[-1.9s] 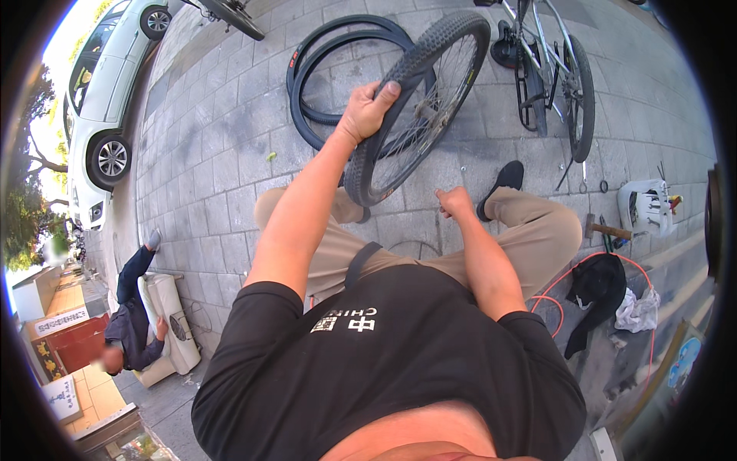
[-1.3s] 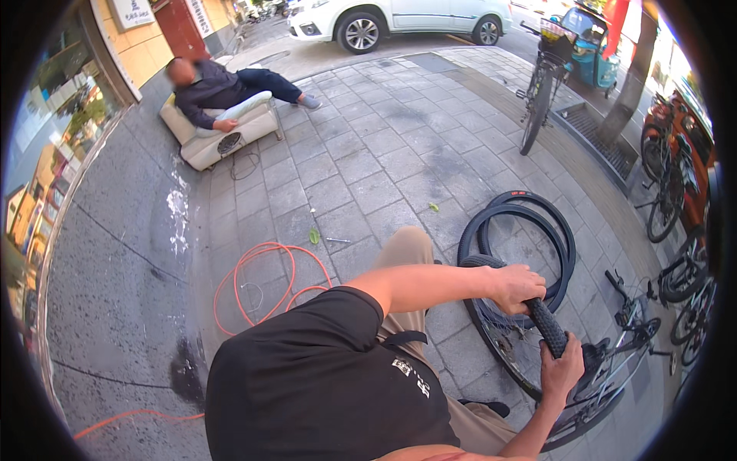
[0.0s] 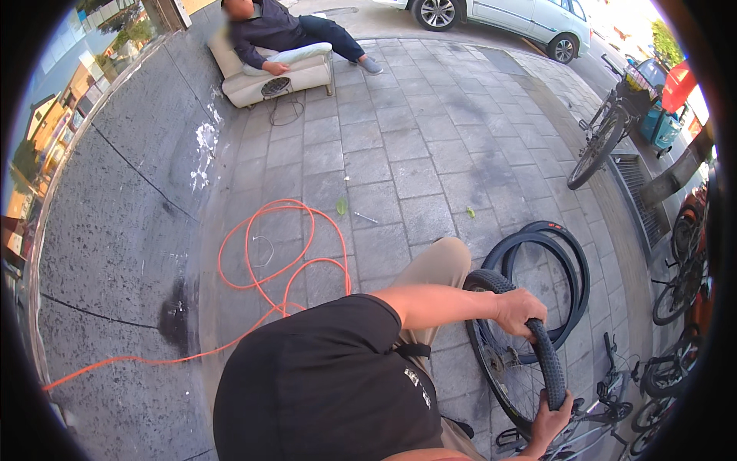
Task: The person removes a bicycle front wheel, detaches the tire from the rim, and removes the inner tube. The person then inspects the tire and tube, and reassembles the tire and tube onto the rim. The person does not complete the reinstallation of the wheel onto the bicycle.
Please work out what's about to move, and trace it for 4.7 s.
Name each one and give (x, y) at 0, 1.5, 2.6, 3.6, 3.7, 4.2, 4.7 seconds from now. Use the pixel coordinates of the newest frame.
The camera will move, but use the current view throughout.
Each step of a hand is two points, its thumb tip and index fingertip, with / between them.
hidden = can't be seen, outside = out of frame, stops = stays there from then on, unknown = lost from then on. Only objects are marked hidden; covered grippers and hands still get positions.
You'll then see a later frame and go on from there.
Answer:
left hand: (530, 342)/(537, 325) (523, 357)/(533, 337) (521, 326)/(524, 308) (538, 345)/(555, 323) (545, 365)/(568, 343) (520, 307)/(531, 290) (545, 325)/(558, 307)
right hand: (548, 394)/(569, 386) (551, 382)/(568, 374) (545, 399)/(567, 393) (550, 384)/(568, 384) (554, 378)/(574, 375) (544, 390)/(558, 386) (534, 405)/(552, 394)

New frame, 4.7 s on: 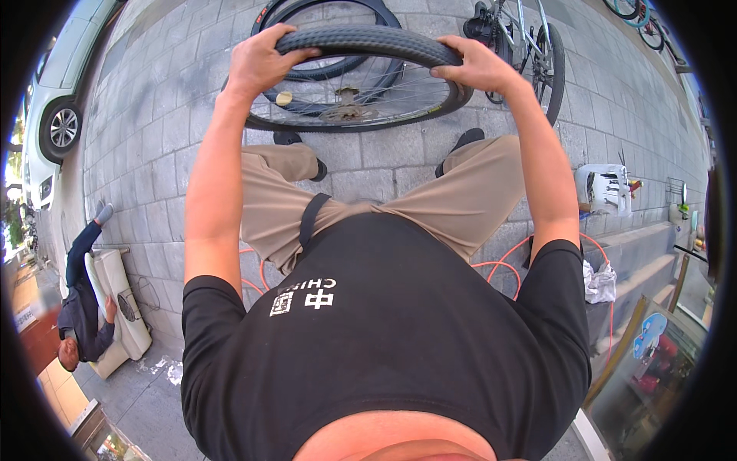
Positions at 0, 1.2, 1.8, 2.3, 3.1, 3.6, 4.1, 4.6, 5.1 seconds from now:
bicycle wheel with knobby black tire: (355, 78) (300, 68) (286, 96) (287, 101) (301, 83) (346, 115) (331, 91) (349, 101) (354, 68)
left hand: (315, 52)/(298, 34) (263, 80)/(241, 65) (420, 119)/(376, 91) (377, 136)/(375, 111) (302, 51)/(268, 44) (335, 83)/(312, 46) (278, 84)/(266, 70) (288, 104)/(280, 91) (299, 73)/(279, 30)
right hand: (433, 70)/(431, 43) outside (312, 52)/(304, 52) (337, 61)/(322, 25) (422, 55)/(427, 33) (354, 65)/(350, 36) (399, 43)/(411, 21) (411, 74)/(409, 34) (336, 38)/(360, 16)

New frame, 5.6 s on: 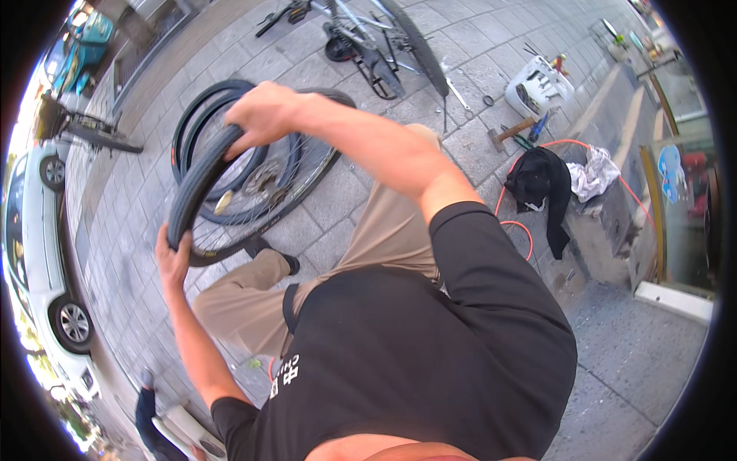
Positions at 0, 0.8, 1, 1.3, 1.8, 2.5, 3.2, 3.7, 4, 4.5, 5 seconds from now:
bicycle wheel with knobby black tire: (260, 176) (254, 177) (272, 174) (260, 187) (257, 166) (284, 176) (255, 184) (228, 179) (223, 173) (240, 175) (239, 164)
left hand: (185, 232)/(169, 222) (174, 222)/(154, 210) (194, 215)/(178, 204) (214, 212)/(202, 205) (203, 186)/(184, 196) (227, 207)/(214, 207) (195, 184)/(182, 186) (156, 161)/(146, 165) (152, 149)/(140, 151) (184, 155)/(176, 153) (191, 192)/(183, 191)
right hand: (232, 161)/(245, 133) (216, 174)/(226, 147) (219, 196)/(218, 170) (270, 139)/(266, 116) (240, 112)/(239, 85) (252, 154)/(242, 127) (325, 118)/(328, 108) (324, 126)/(327, 120) (327, 138)/(330, 130) (314, 146)/(320, 140) (446, 136)/(445, 145)

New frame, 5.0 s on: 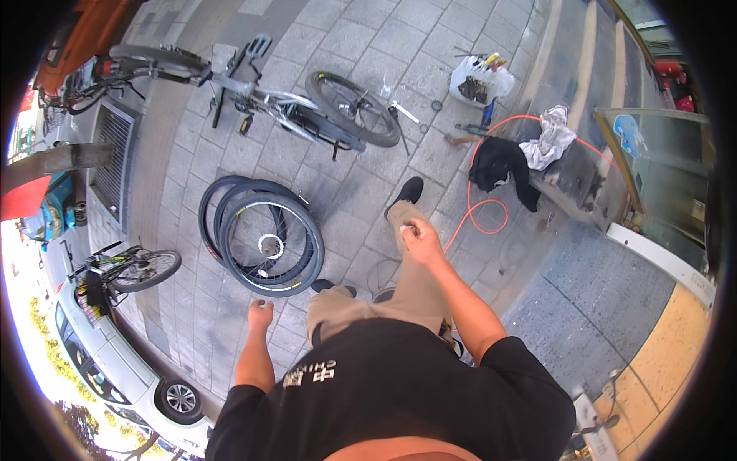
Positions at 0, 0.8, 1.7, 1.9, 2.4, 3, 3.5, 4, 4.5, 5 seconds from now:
left hand: (271, 302)/(263, 301) (322, 119)/(311, 123) outside outside outside unknown
right hand: (403, 228)/(405, 223) (510, 187)/(506, 192) (500, 28)/(499, 36) outside outside outside outside outside outside outside

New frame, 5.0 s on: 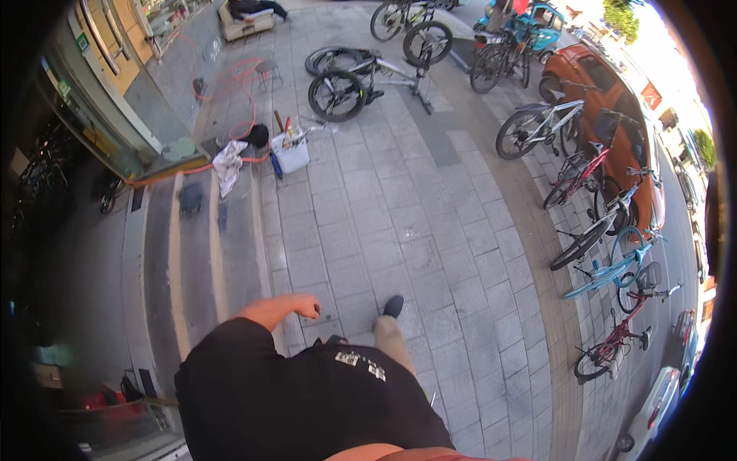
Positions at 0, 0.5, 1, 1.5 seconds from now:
white plastic caddy with green bottle: (423, 381) (476, 309) (460, 211) hidden
left hand: (316, 317)/(319, 314) (343, 276)/(346, 267) (310, 196)/(312, 190) (236, 119)/(238, 122)
right hand: (416, 379)/(424, 384) (473, 317)/(481, 322) (460, 219)/(472, 230) (414, 142)/(424, 150)

